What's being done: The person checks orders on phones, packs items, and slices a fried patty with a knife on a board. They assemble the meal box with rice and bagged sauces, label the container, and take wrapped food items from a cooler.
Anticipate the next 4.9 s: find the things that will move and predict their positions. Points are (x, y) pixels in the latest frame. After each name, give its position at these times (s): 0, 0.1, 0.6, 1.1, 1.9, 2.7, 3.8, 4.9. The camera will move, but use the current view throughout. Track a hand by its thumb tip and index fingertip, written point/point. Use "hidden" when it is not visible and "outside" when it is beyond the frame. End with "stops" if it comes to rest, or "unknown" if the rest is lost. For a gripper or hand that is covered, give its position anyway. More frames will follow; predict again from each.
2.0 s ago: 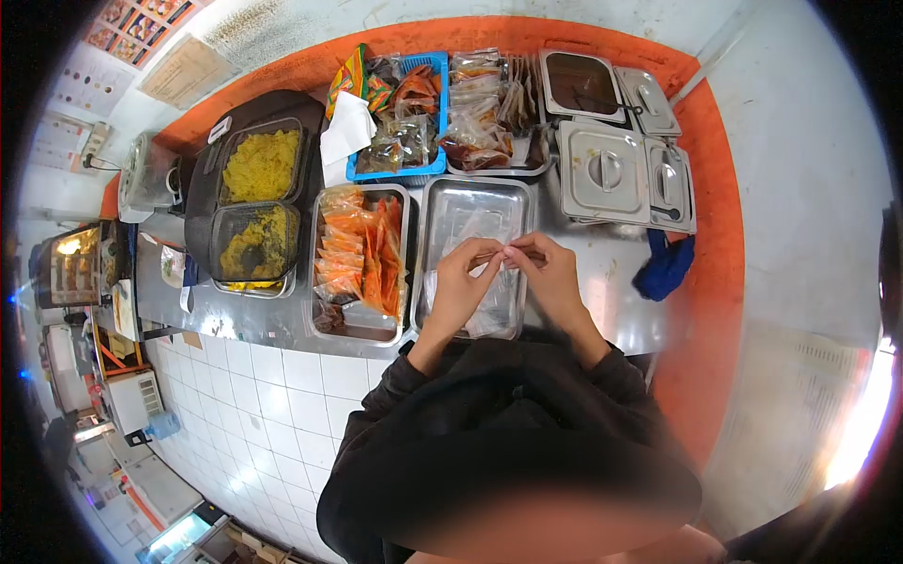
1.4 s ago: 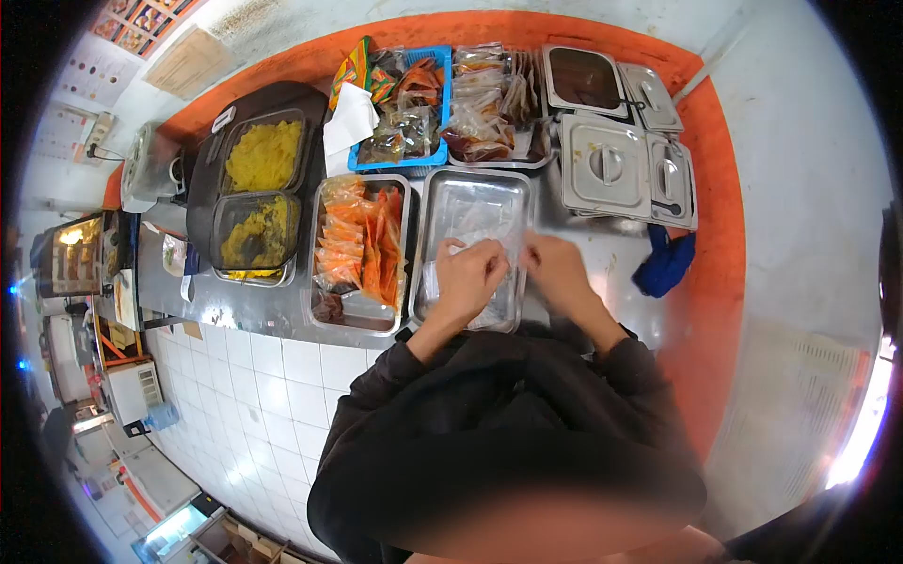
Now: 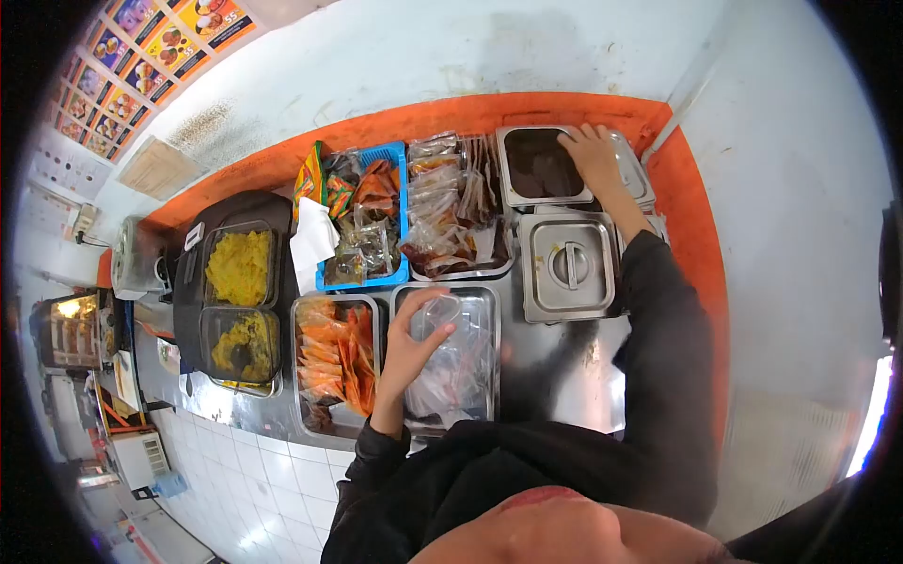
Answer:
small clear sauce bag: (442, 313) (447, 302) (479, 171) (507, 147) (535, 159) (532, 157) (543, 177) (534, 234)
dark sauce spoon: (560, 166) (543, 170) (553, 177) (572, 149) (579, 148) (571, 154) hidden (545, 198)
left hand: (451, 329)/(441, 293) (461, 318)/(452, 282) (503, 187)/(484, 148) (529, 153)/(508, 132) (552, 166)/(534, 144) (550, 164)/(532, 145) (543, 183)/(531, 160) (517, 238)/(504, 238)
right hand: (576, 146)/(569, 136) (563, 159)/(556, 155) (586, 179)/(574, 174) (609, 168)/(599, 158) (620, 165)/(612, 156) (622, 180)/(600, 159) (563, 179)/(564, 173) (558, 233)/(563, 228)

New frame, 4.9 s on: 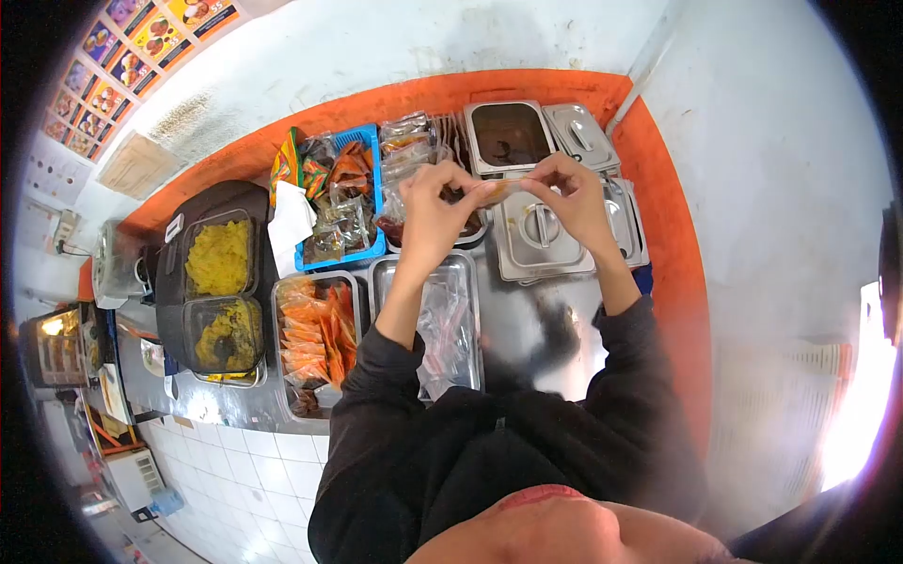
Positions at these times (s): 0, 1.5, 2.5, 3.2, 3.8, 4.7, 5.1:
small clear sauce bag: (504, 190) (224, 461) (152, 364) (161, 363) stops
white order receipt: (169, 386) (169, 386) (169, 386) (169, 386) (162, 385) (154, 385) (150, 385)
red pen: hidden (147, 428) (155, 367) (159, 391) (163, 401) stops
left hand: (488, 189)/(475, 190) (208, 476)/(207, 483) (140, 367)/(140, 368) (156, 387)/(152, 382) (165, 394)/(162, 376) stops
right hand: (526, 183)/(530, 179) (293, 250)/(294, 224) (171, 354)/(172, 353) (177, 396)/(174, 393) (170, 391)/(171, 393) stops

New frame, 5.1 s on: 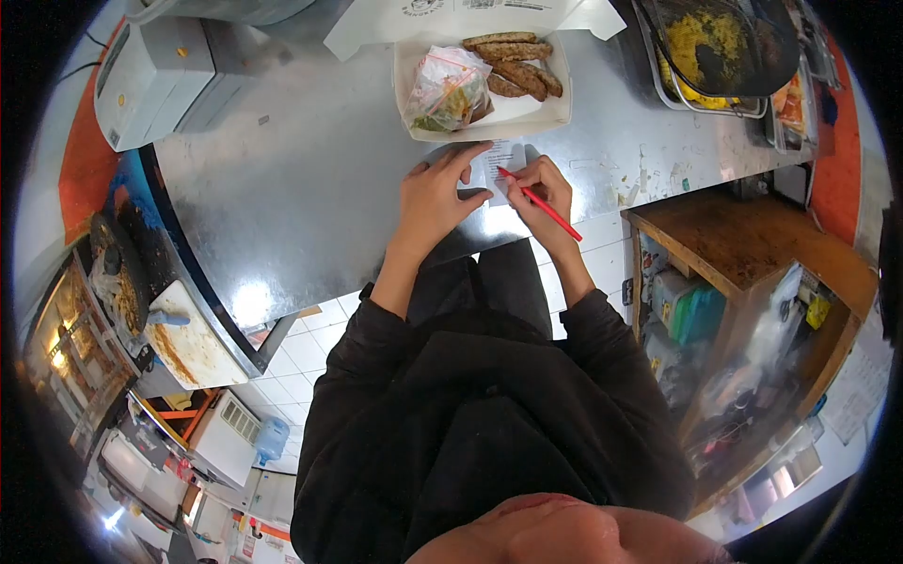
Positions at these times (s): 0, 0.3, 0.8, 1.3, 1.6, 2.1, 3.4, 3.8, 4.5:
orange Mang Katsu meal box: (483, 85) (483, 85) (483, 85) (508, 91) (531, 97) (506, 123) (504, 124) (506, 116) (500, 124)
white order receipt: (497, 171) (498, 170) (523, 202) stops
red pen: (539, 203) (539, 207) (676, 16) outside outside stops
left hand: (488, 197)/(488, 146) (488, 198)/(488, 146) (459, 111)/(445, 71) (476, 55)/(466, 45) (545, 93)/(522, 44) (465, 143)/(412, 119) (484, 156)/(457, 95) (484, 176)/(507, 111) (510, 180)/(522, 113)
right hand: (507, 182)/(521, 186) (508, 185)/(523, 190) outside outside outside (551, 70)/(556, 52) (560, 130)/(550, 69) (556, 151)/(532, 106) (527, 72)/(521, 65)

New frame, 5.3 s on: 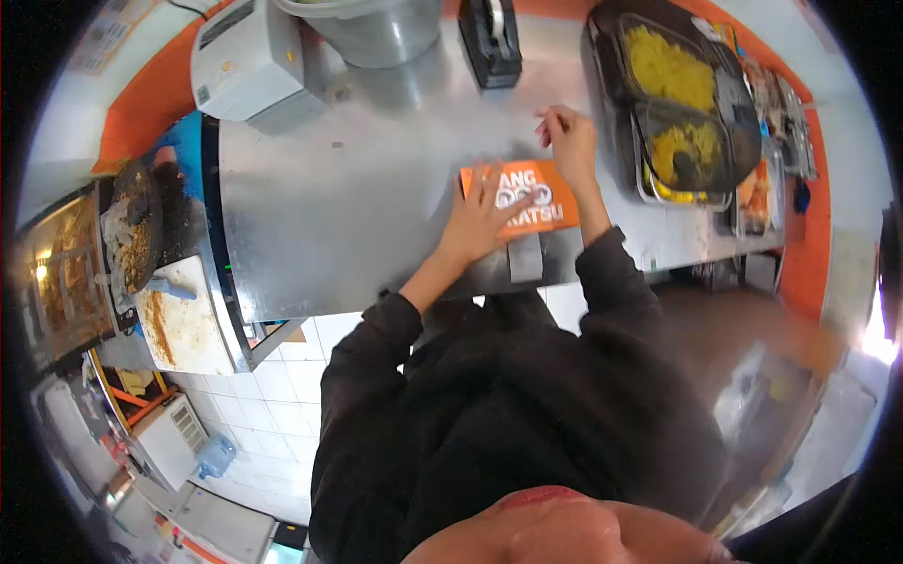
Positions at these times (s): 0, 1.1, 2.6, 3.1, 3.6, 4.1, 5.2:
orange Mang Katsu meal box: (522, 199) (520, 199) (532, 198) (540, 204) (693, 360) (703, 494) (704, 457)
white order receipt: (525, 258) (524, 258) (535, 203) (554, 227) (700, 376) (707, 493) (708, 463)
left hand: (522, 238)/(538, 198) (512, 267)/(504, 268) (535, 233)/(533, 196) (543, 257)/(542, 209) (693, 392)/(711, 363) (703, 491)/(717, 489) (713, 444)/(726, 438)
right hand: (545, 110)/(536, 121) (506, 37)/(506, 46) (610, 200)/(633, 140) (708, 386)/(716, 369) (708, 444)/(711, 438) (665, 507)/(665, 502) (700, 465)/(722, 459)

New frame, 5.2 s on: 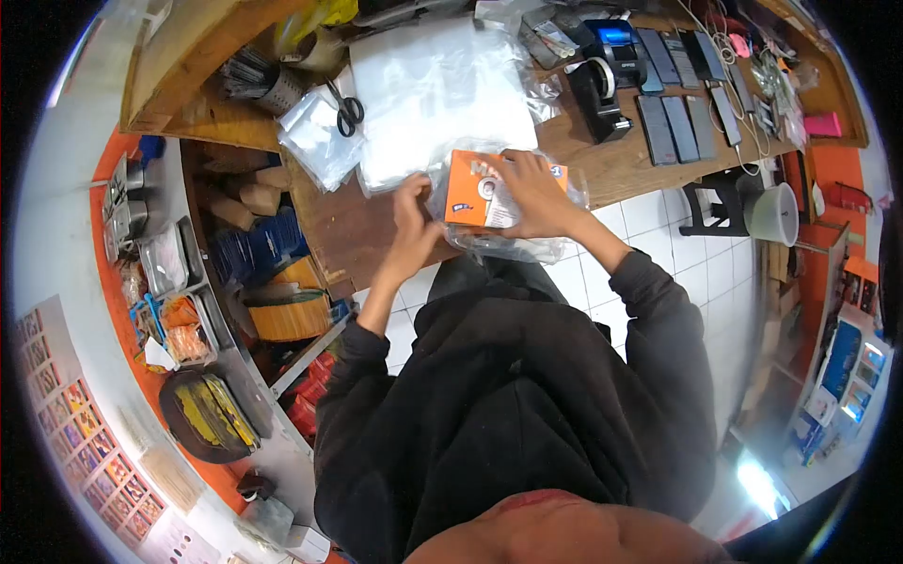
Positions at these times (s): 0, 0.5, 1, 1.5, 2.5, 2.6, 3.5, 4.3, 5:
orange Mang Katsu meal box: (502, 190) (516, 163) (505, 223) (505, 216) (504, 189) (501, 164) (464, 114) (515, 170) (515, 170)
white order receipt: (504, 197) (530, 178) (537, 235) (507, 240) (510, 175) (501, 168) (433, 109) (527, 179) (527, 179)
clear plastic carrier bag: (511, 233) (490, 220) (478, 187) (513, 204) (526, 180) (527, 166) (565, 125) (514, 183) (518, 170)
orange Mang Katsu meal box: (484, 210) (484, 210) hidden hidden (513, 228) (518, 222) (533, 192) hidden hidden
small clear plastic packet: hidden hidden hidden hidden hidden hidden hidden (560, 43) (492, 45)
left hand: (442, 222)/(425, 179) (441, 191)/(430, 180) (437, 202)/(445, 209) (472, 220)/(476, 194) (540, 128)/(537, 116) (540, 121)/(537, 127) outside (451, 221)/(460, 224) (430, 44)/(414, 36)
right hand: (505, 230)/(485, 155) (504, 196)/(538, 122) (519, 264)/(500, 206) (506, 256)/(487, 203) (589, 155)/(562, 135) (636, 155)/(621, 132) (563, 123)/(537, 112) (594, 8)/outside (495, 73)/(486, 53)

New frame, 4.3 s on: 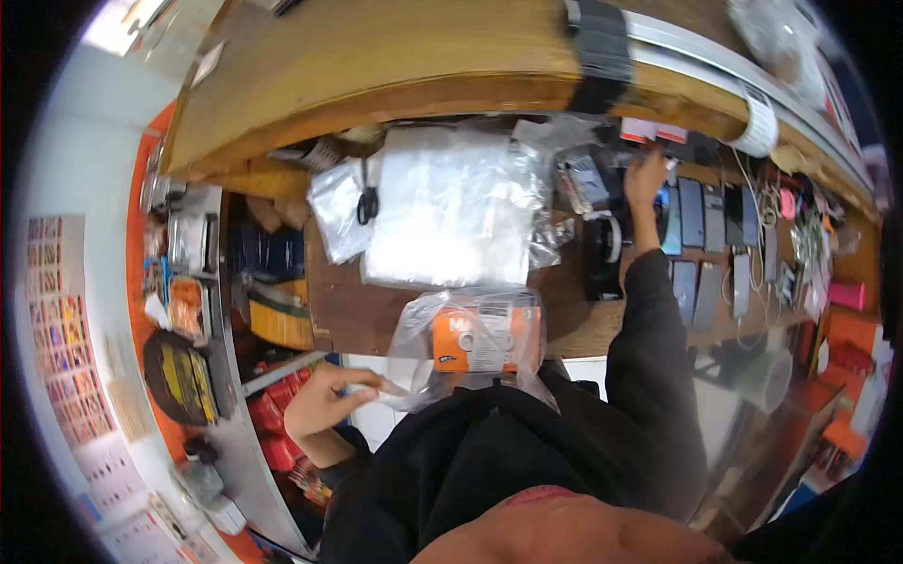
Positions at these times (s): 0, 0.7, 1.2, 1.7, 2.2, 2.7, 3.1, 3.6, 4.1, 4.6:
clear plastic carrier bag: (468, 343) (482, 326) (482, 326) (482, 326) (482, 326) (482, 326) (436, 310) (468, 346) (466, 337) (496, 339)
small clear plastic packet: (547, 240) (498, 203) (531, 213) (484, 198) (534, 219) (572, 234) (419, 388) hidden hidden hidden
left hand: (377, 392)/(388, 389) (459, 158)/(447, 144) (507, 177)/(500, 161) (493, 190)/(496, 198) (435, 159)/(437, 156) (360, 311)/(337, 265) (394, 341)/(391, 331) (386, 387)/(401, 384) (379, 392)/(395, 388) (403, 396)/(390, 365)
right hand: (637, 157)/(646, 143) (503, 215)/(501, 193) (535, 228)/(542, 225) (490, 222)/(505, 190) (553, 216)/(544, 213) (593, 222)/(582, 213) (445, 391)/(440, 382) (426, 375)/(417, 364) (446, 389)/(450, 359) (554, 408)/(562, 387)

